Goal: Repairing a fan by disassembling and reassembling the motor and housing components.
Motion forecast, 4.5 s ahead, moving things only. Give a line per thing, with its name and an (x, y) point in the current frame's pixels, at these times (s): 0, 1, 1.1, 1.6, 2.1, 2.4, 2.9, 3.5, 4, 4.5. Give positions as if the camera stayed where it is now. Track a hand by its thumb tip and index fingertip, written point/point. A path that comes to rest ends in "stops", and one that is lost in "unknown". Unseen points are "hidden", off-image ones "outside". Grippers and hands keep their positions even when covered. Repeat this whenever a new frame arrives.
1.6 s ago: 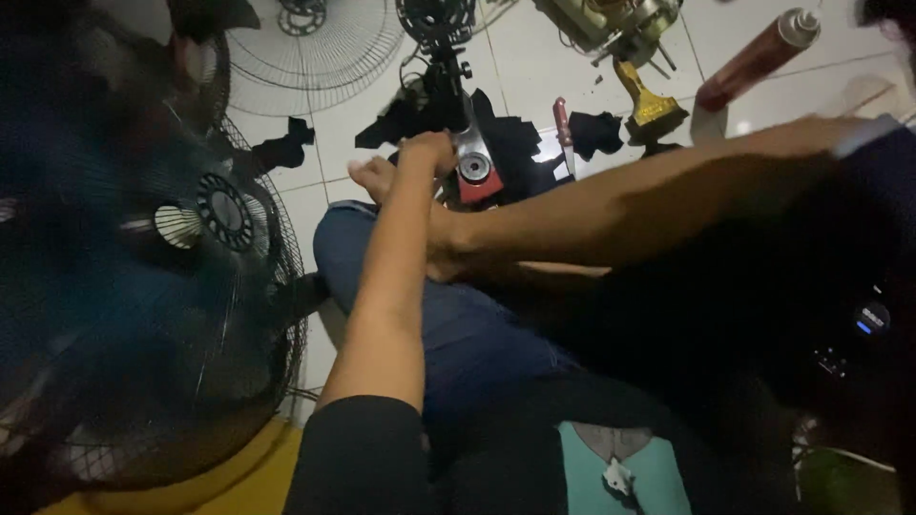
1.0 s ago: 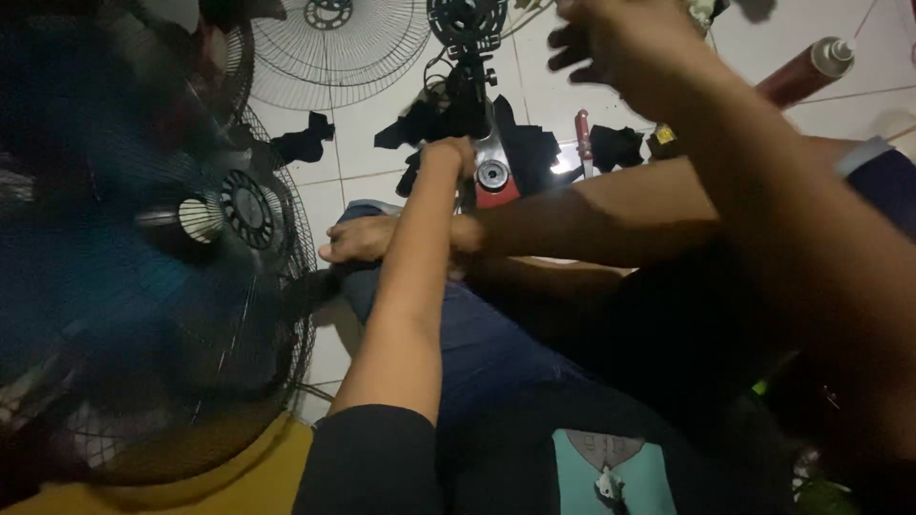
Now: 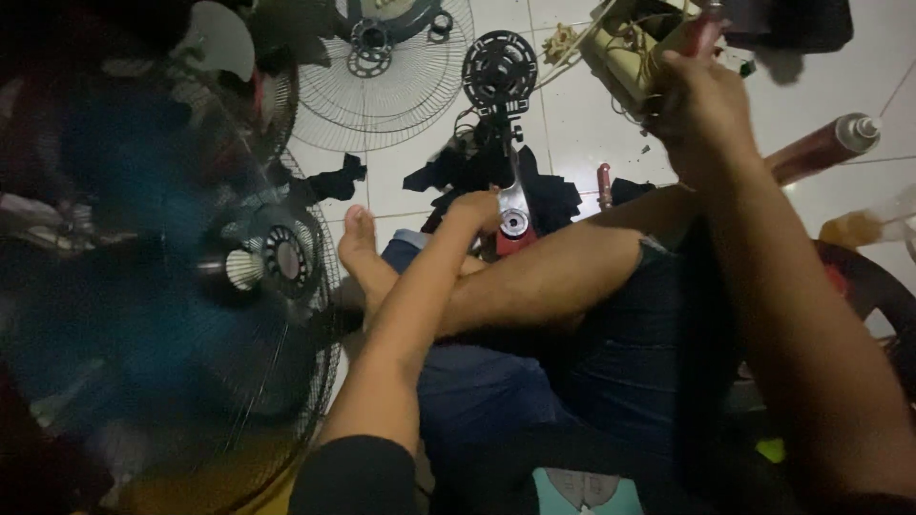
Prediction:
screwdriver with red and white handle: (701, 37) (562, 70) (561, 77) (559, 73) (572, 62) (587, 66) (562, 49) (565, 63) stops
left hand: (495, 221)/(496, 195) (520, 152)/(497, 171) (513, 133)/(486, 144) (502, 84)/(498, 103) (481, 88)/(490, 81) (478, 88)/(478, 65) (480, 81)/(467, 55) (480, 62)/(469, 65) (518, 99)/(496, 62) (519, 114)/(493, 48)
right hand: (668, 56)/(664, 72) (532, 95)/(546, 96) (534, 103)/(548, 100) (530, 113)/(547, 103) (534, 92)/(548, 86) (556, 90)/(566, 93) (519, 94)/(543, 65) (524, 103)/(549, 78) (523, 110)/(541, 74) (520, 109)/(549, 69)

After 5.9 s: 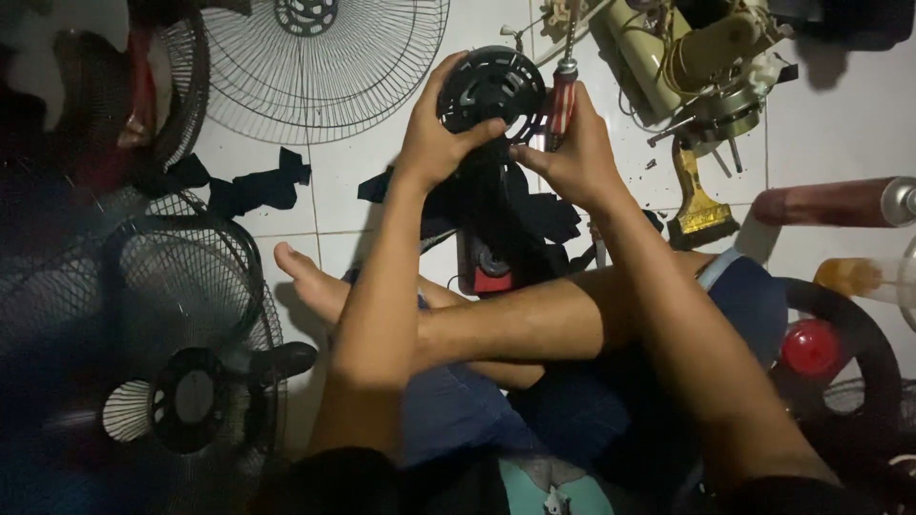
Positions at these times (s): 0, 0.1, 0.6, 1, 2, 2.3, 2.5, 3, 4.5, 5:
screwdriver with red and white handle: (563, 97) (579, 91) (591, 161) (562, 146) (542, 143) (542, 138) (537, 134) (541, 137) (506, 168) (506, 165)
right hand: (513, 145)/(542, 89) (538, 132)/(558, 84) (603, 197)/(608, 160) (578, 168)/(566, 151) (574, 182)/(538, 136) (558, 161)/(543, 142) (547, 137)/(562, 167) (535, 132)/(551, 149) (535, 199)/(512, 169) (535, 197)/(519, 168)

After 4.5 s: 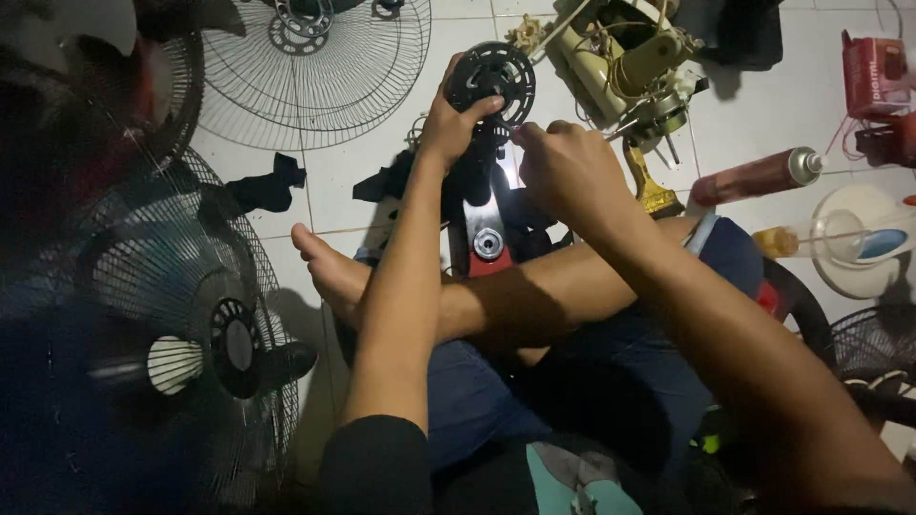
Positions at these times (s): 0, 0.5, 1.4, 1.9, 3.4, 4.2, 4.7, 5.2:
screwdriver with red and white handle: (517, 133) (515, 133) (520, 127) (521, 133) (522, 133) (516, 135) (528, 138) (531, 116)
right hand: (544, 156)/(520, 135) (541, 157)/(525, 136) (534, 133)/(536, 100) (527, 156)/(536, 116) (529, 155)/(544, 127) (532, 156)/(521, 136) (530, 134)/(534, 156) (547, 127)/(537, 117)

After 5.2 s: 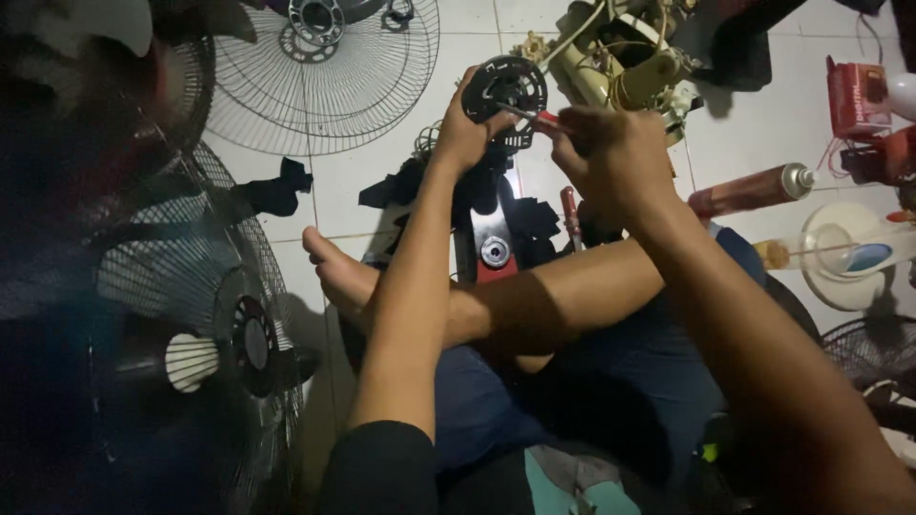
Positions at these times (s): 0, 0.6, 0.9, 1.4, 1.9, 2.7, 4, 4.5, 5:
screwdriver with red and white handle: (548, 122) (525, 114) (519, 115) (520, 113) (520, 114) (512, 113) stops
right hand: (564, 132)/(554, 124) (529, 119)/(525, 119) (537, 131)/(515, 116) (541, 137)/(513, 113) (541, 130)/(510, 114) (532, 141)/(529, 109) (530, 153)/(508, 134) (515, 120)/(509, 111) (520, 102)/(528, 107)

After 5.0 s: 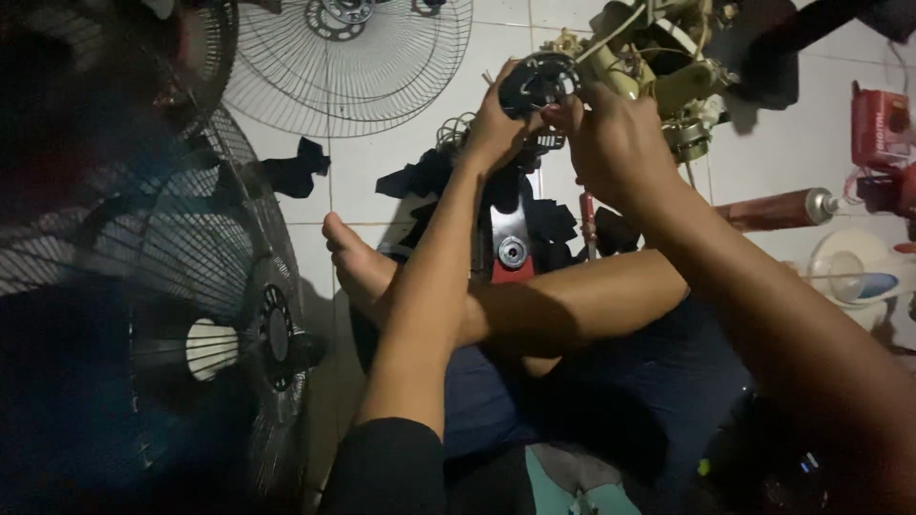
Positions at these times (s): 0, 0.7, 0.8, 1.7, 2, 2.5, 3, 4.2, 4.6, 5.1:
black fan body with round motor housing and red-silver stand: (515, 162) (518, 164) (518, 163) (515, 160) (516, 161) (516, 162) (519, 163) (514, 165) (526, 159) (534, 154)
screwdriver with red and white handle: (552, 112) (550, 113) (551, 112) (562, 110) (559, 106) (559, 112) (557, 114) (553, 114) (570, 96) (707, 131)
right hand: (566, 103)/(571, 109) (577, 132)/(555, 113) (604, 136)/(564, 108) (571, 137)/(580, 98) (571, 131)/(579, 89) (567, 136)/(572, 114) (560, 126)/(564, 90) (563, 138)/(573, 110) (573, 119)/(568, 83) (717, 138)/(754, 119)

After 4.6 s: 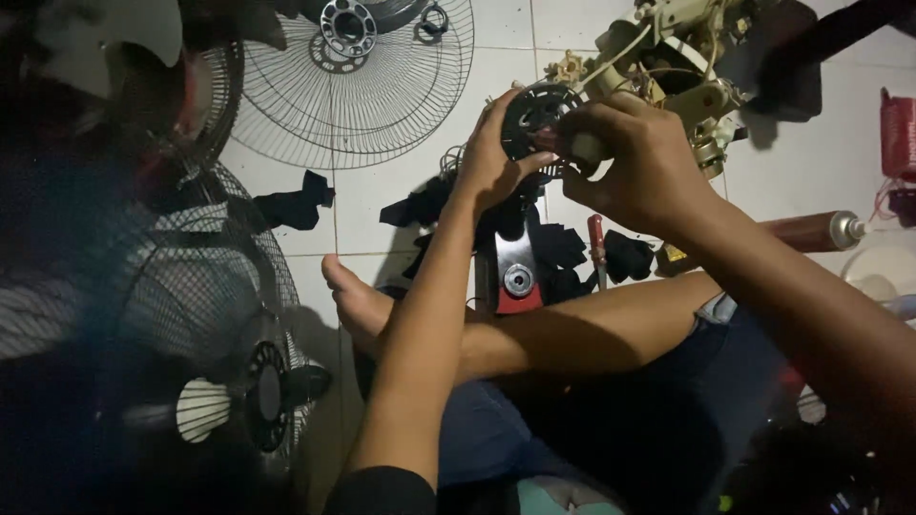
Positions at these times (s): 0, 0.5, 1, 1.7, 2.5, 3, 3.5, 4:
black fan body with round motor housing and red-silver stand: (525, 193) (533, 188) (520, 192) (519, 203) (528, 210) (525, 216) (523, 214) (532, 219)
screwdriver with red and white handle: (561, 142) (706, 174) outside (900, 334) (832, 275) (757, 259) (722, 276) (680, 242)
left hand: (556, 162)/(521, 91) (544, 162)/(523, 91) (531, 157)/(500, 99) (519, 166)/(500, 108) (520, 186)/(497, 121) (518, 186)/(492, 123) (518, 184)/(490, 120) (525, 189)/(497, 127)
right hand: (566, 164)/(559, 129) (717, 182)/(756, 162) outside outside (871, 265)/(885, 265) (788, 244)/(805, 236) (745, 259)/(764, 252) (696, 227)/(708, 220)

